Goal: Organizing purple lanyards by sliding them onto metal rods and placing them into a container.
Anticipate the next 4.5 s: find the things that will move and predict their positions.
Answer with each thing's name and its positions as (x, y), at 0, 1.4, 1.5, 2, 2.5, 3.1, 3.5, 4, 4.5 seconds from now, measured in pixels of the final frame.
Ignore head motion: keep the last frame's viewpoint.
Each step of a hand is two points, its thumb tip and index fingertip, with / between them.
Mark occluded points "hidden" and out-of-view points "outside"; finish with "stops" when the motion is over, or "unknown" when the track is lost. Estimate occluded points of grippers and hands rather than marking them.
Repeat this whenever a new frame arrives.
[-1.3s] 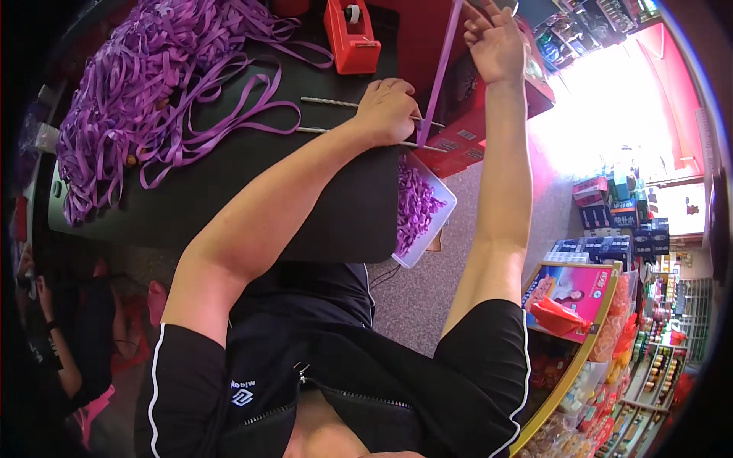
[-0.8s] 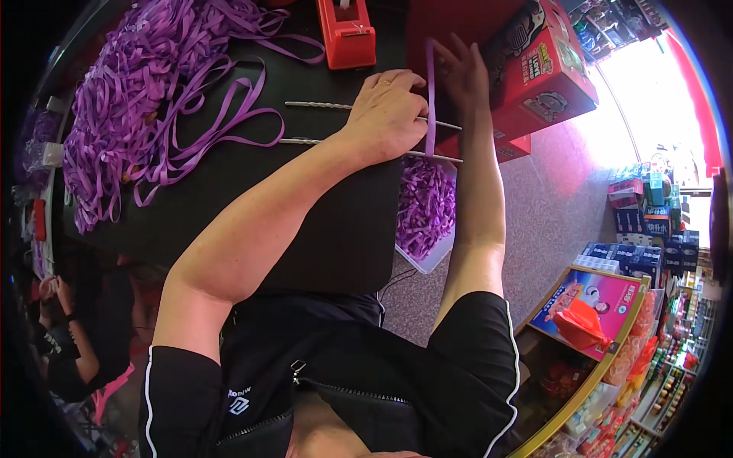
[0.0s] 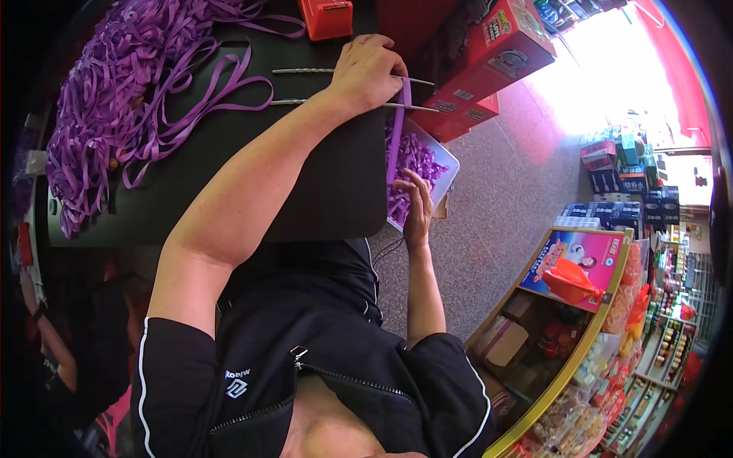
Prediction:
purple lanyard: (399, 124) (412, 74) (410, 77) (412, 94) (411, 101) (407, 107) (408, 97) (412, 107) hidden
left hand: (395, 78)/(400, 74) (397, 81)/(401, 73) (397, 81)/(401, 72) (400, 80)/(406, 75) (398, 78)/(407, 68) (414, 82)/(412, 90) (391, 51)/(414, 65) (396, 55)/(426, 70) (402, 57)/(436, 74)
right hand: (416, 186)/(405, 173) (461, 35)/(438, 22) (457, 41)/(436, 28) (435, 83)/(425, 69) (448, 137)/(451, 111) (444, 100)/(436, 90) (443, 102)/(434, 96) outside outside

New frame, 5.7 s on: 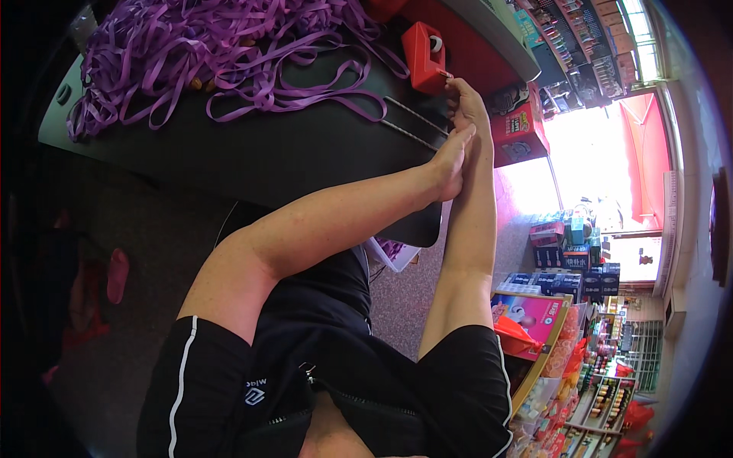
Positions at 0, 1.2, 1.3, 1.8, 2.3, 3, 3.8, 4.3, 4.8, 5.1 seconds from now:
piece of clear tape: (444, 74) (480, 159) (482, 161) (484, 161) (483, 168) (475, 159) (458, 146) (457, 147) (454, 147) (451, 147)
left hand: (468, 126)/(486, 140) (482, 148)/(479, 145) (483, 152)/(481, 150) (489, 157)/(483, 156) (485, 155)/(482, 154) (476, 132)/(472, 137) (469, 126)/(469, 133) stops
right hand: (450, 79)/(448, 84) (501, 152)/(483, 165) (499, 151)/(482, 164) (504, 155)/(483, 159) (520, 168)/(509, 163) (484, 156)/(476, 153) (460, 149)/(458, 153) (457, 150)/(458, 156) (453, 148)/(457, 155) (449, 152)/(455, 153)

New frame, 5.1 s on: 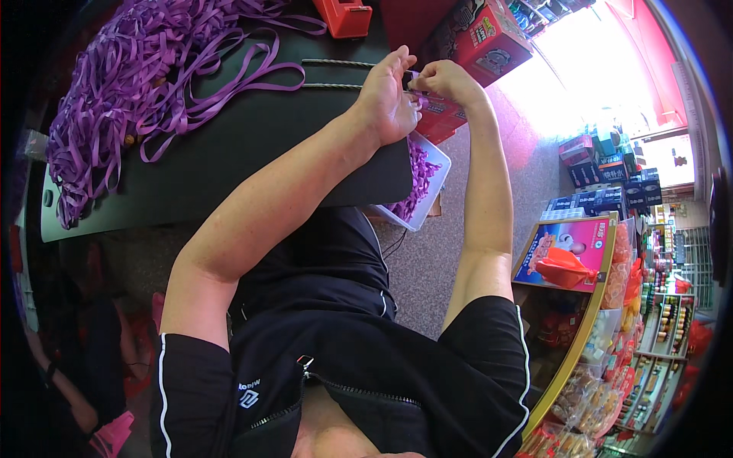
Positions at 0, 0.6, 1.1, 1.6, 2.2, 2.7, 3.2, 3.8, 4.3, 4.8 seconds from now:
piece of clear tape: (413, 81) (433, 91) (428, 91) (423, 91) (425, 88) hidden hidden hidden hidden hidden
right hand: (412, 87)/(423, 87) (442, 87)/(432, 91) (420, 93)/(407, 88) (449, 81)/(415, 88) (439, 88)/(435, 93) (409, 91)/(402, 91) (408, 85)/(400, 83) (435, 72)/(444, 82) (420, 79)/(423, 82) (425, 88)/(421, 92)

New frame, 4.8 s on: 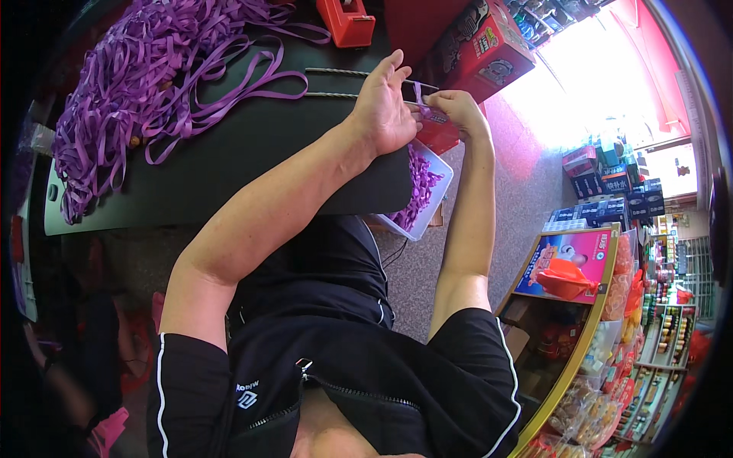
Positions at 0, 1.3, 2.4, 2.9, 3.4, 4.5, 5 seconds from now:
right hand: (428, 99)/(424, 102) (425, 80)/(420, 79) (415, 111)/(410, 117) (430, 81)/(421, 83) (439, 91)/(430, 97) (414, 172)/(416, 180) (470, 188)/(464, 187)

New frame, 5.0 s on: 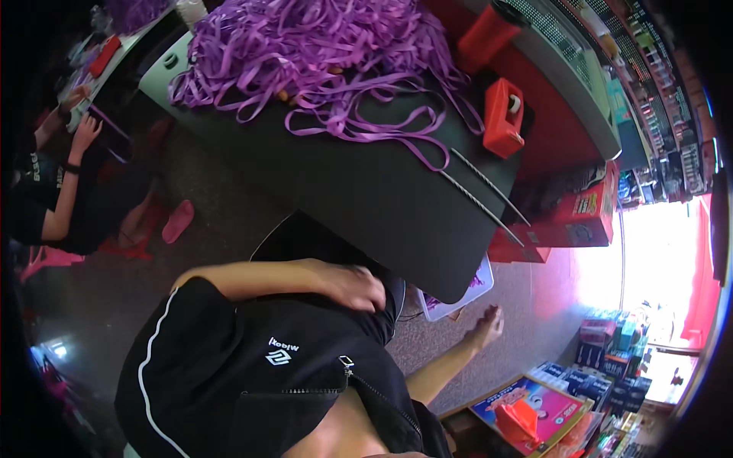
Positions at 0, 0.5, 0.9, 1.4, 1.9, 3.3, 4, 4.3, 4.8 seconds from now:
purple lanyard: hidden hidden (315, 89) (448, 44) (456, 325) (453, 341) (541, 249) (521, 210) (516, 218)
left hand: (372, 312)/(384, 307) (335, 262)/(337, 235) (333, 263)/(335, 238) (333, 262)/(337, 238) (375, 318)/(399, 290) (417, 326)/(423, 329) (553, 218)/(551, 218) (522, 171)/(528, 176) (528, 212)/(529, 206)
right hand: (500, 309)/(495, 306) (401, 128)/(401, 118) (324, 94)/(319, 81) (574, 23)/(569, 12) (499, 300)/(499, 290) (494, 353)/(490, 348) (531, 285)/(533, 276) (522, 240)/(523, 232) (514, 225)/(515, 218)

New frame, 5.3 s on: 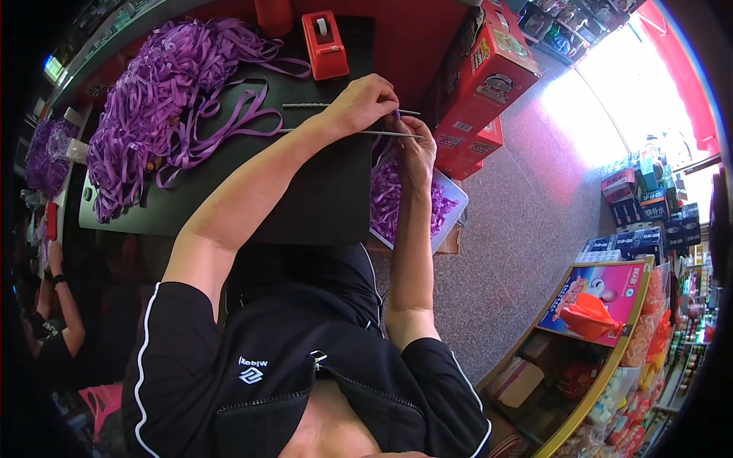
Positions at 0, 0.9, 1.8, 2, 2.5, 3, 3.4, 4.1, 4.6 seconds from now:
purple lanyard: (396, 118) (389, 134) (388, 147) (394, 142) (384, 146) (379, 145) (379, 151) (386, 188) (420, 199)
right hand: (400, 122)/(401, 117) (394, 127)/(391, 123) (389, 176)/(385, 178) (403, 167)/(397, 168) (382, 174)/(383, 175) (367, 182)/(372, 183) (364, 197)/(366, 192) (379, 273)/(380, 269) (432, 310)/(427, 283)

